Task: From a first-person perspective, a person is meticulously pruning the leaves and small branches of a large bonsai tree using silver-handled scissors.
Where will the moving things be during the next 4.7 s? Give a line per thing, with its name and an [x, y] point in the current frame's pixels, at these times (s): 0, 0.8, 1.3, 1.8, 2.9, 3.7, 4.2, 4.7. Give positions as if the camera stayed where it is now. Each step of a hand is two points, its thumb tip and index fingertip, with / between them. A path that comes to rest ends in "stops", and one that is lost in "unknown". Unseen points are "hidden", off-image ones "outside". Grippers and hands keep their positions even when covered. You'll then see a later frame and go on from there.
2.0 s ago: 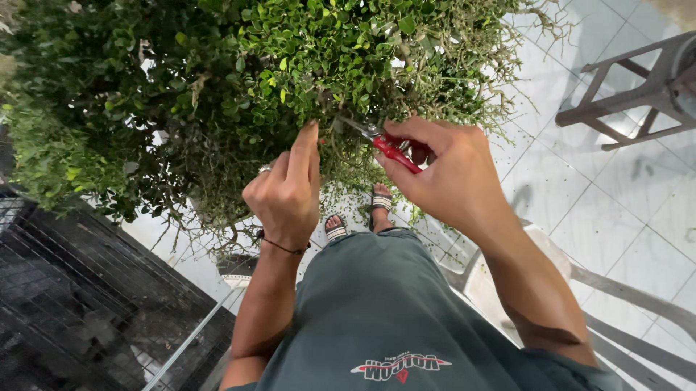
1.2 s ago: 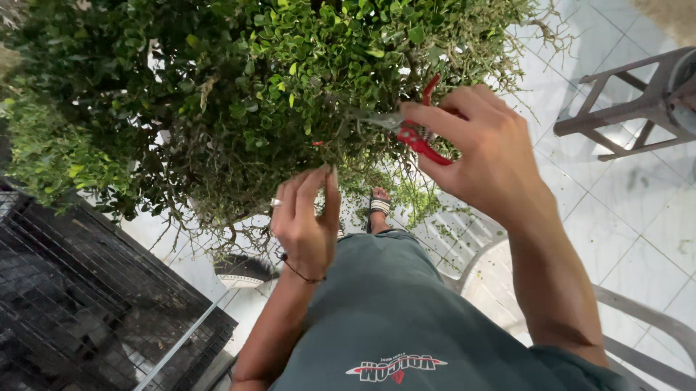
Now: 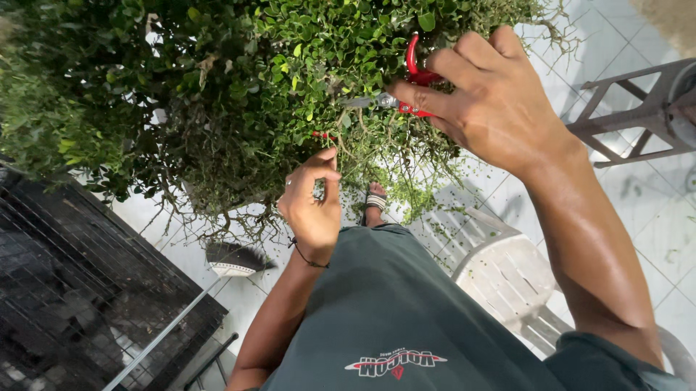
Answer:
left hand: [334, 170]/[336, 182] [333, 170]/[334, 183] [334, 171]/[336, 184] [328, 171]/[333, 170] [327, 162]/[308, 169] [326, 154]/[303, 157] [316, 153]/[297, 166] [320, 153]/[303, 169]
right hand: [416, 118]/[395, 95] [402, 97]/[388, 99] [401, 110]/[403, 111] [400, 104]/[411, 107] [403, 108]/[396, 105] [401, 107]/[401, 103] [415, 99]/[391, 96] [397, 106]/[403, 109]

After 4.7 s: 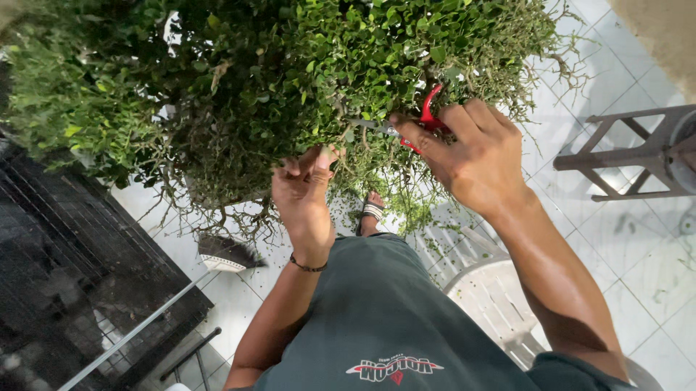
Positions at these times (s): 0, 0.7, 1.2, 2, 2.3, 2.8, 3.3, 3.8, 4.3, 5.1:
red-handled pruning scissors: [405, 131] [375, 211] [367, 214] [338, 213] [329, 209] [325, 207] [336, 210] [340, 207] [329, 214] [330, 202]
left hand: [323, 165]/[305, 179] [323, 159]/[298, 158] [327, 157]/[286, 150] [324, 153]/[281, 149] [322, 151]/[298, 142] [325, 155]/[301, 140] [319, 155]/[302, 156] [318, 165]/[292, 155] [271, 163]/[279, 156] [293, 151]/[281, 158]
right hand: [403, 128]/[408, 133] [360, 232]/[374, 197] [354, 232]/[368, 206] [362, 209]/[329, 228] [354, 210]/[316, 214] [345, 209]/[313, 209] [352, 213]/[330, 214] [355, 207]/[331, 203] [352, 215]/[319, 221] [355, 190]/[319, 234]

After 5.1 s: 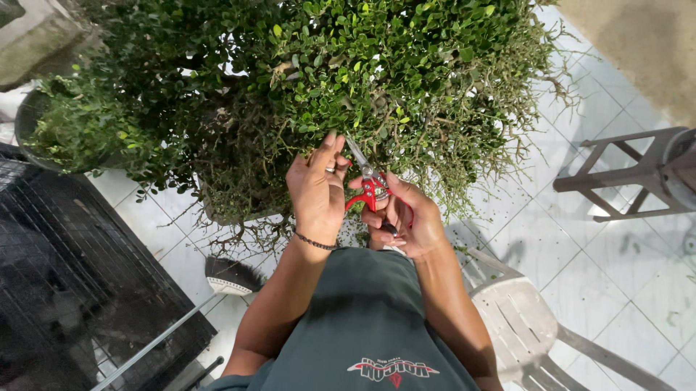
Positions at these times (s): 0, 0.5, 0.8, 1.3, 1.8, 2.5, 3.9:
red-handled pruning scissors: [373, 186] [372, 190] [374, 192] [382, 198] [379, 198] [397, 186] [397, 180]
left hand: [333, 146]/[321, 155] [335, 149]/[323, 155] [339, 155]/[323, 156] [345, 170]/[326, 151] [345, 172]/[318, 151] [347, 170]/[319, 151] [351, 167]/[316, 149]
right hand: [396, 173]/[361, 217] [393, 181]/[360, 215] [397, 175]/[369, 227] [401, 189]/[376, 221] [397, 191]/[376, 215] [397, 202]/[391, 188] [399, 191]/[399, 166]

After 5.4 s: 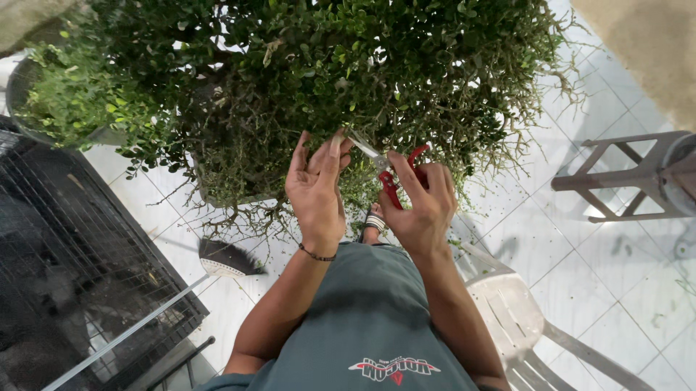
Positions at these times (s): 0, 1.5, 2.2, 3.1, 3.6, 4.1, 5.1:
left hand: [339, 156]/[306, 136] [330, 156]/[311, 135] [346, 158]/[308, 136] [350, 155]/[312, 134] [351, 155]/[310, 134] [353, 160]/[315, 134] [367, 139]/[359, 126]
right hand: [392, 184]/[393, 158] [391, 186]/[388, 163] [400, 203]/[400, 170] [404, 190]/[393, 164] [402, 186]/[394, 162] [402, 188]/[397, 168] [389, 194]/[404, 170]

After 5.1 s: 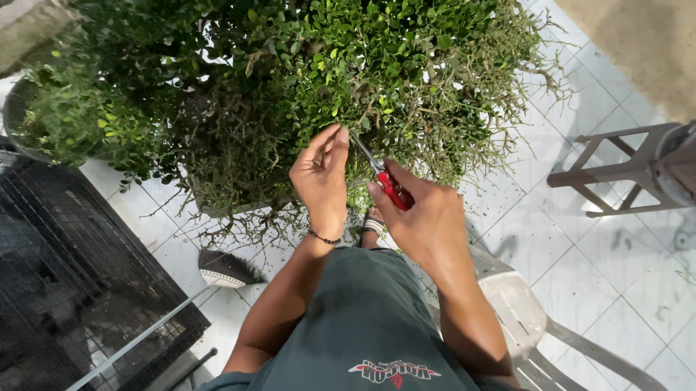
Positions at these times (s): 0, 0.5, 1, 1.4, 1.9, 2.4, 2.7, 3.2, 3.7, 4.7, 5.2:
red-handled pruning scissors: [384, 178] [382, 168] [382, 175] [378, 172] [378, 176] [375, 173] [377, 173] [376, 184] [374, 181] [367, 184] [366, 180]
left hand: [351, 142]/[342, 130] [348, 148]/[340, 135] [346, 147]/[339, 137] [346, 148]/[337, 131] [342, 144]/[338, 129] [345, 144]/[341, 131] [343, 145]/[341, 133] [334, 140]/[338, 139] stops
right hand: [373, 195]/[387, 171] [370, 185]/[388, 158] [373, 192]/[392, 166] [380, 190]/[390, 160] [378, 194]/[389, 163] [372, 191]/[385, 158] [368, 191]/[382, 166] [369, 203]/[375, 182] [368, 191]/[360, 198] [375, 179]/[368, 202] [375, 176]/[371, 199]

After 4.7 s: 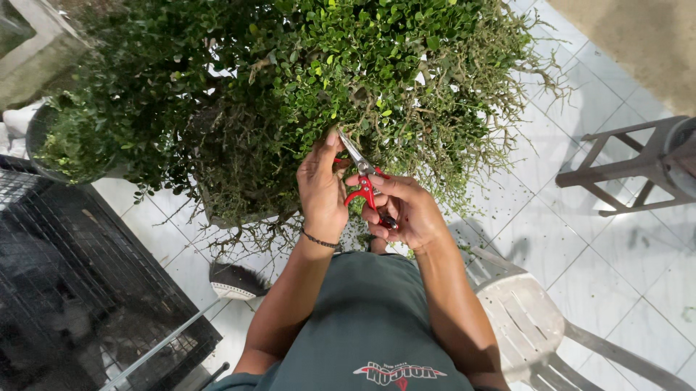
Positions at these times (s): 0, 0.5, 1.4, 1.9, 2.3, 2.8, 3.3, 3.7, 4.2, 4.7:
red-handled pruning scissors: [368, 181] [367, 178] [393, 145] [392, 142] [401, 149] [400, 142] [397, 135] [401, 161] [383, 157] [379, 159]
right hand: [375, 176]/[369, 199] [374, 173]/[372, 196] [395, 164]/[394, 138] [394, 160]/[392, 134] [407, 167]/[401, 144] [413, 160]/[404, 131] [413, 150]/[399, 128] [407, 178]/[407, 152] [383, 178]/[389, 147] [380, 178]/[388, 148]

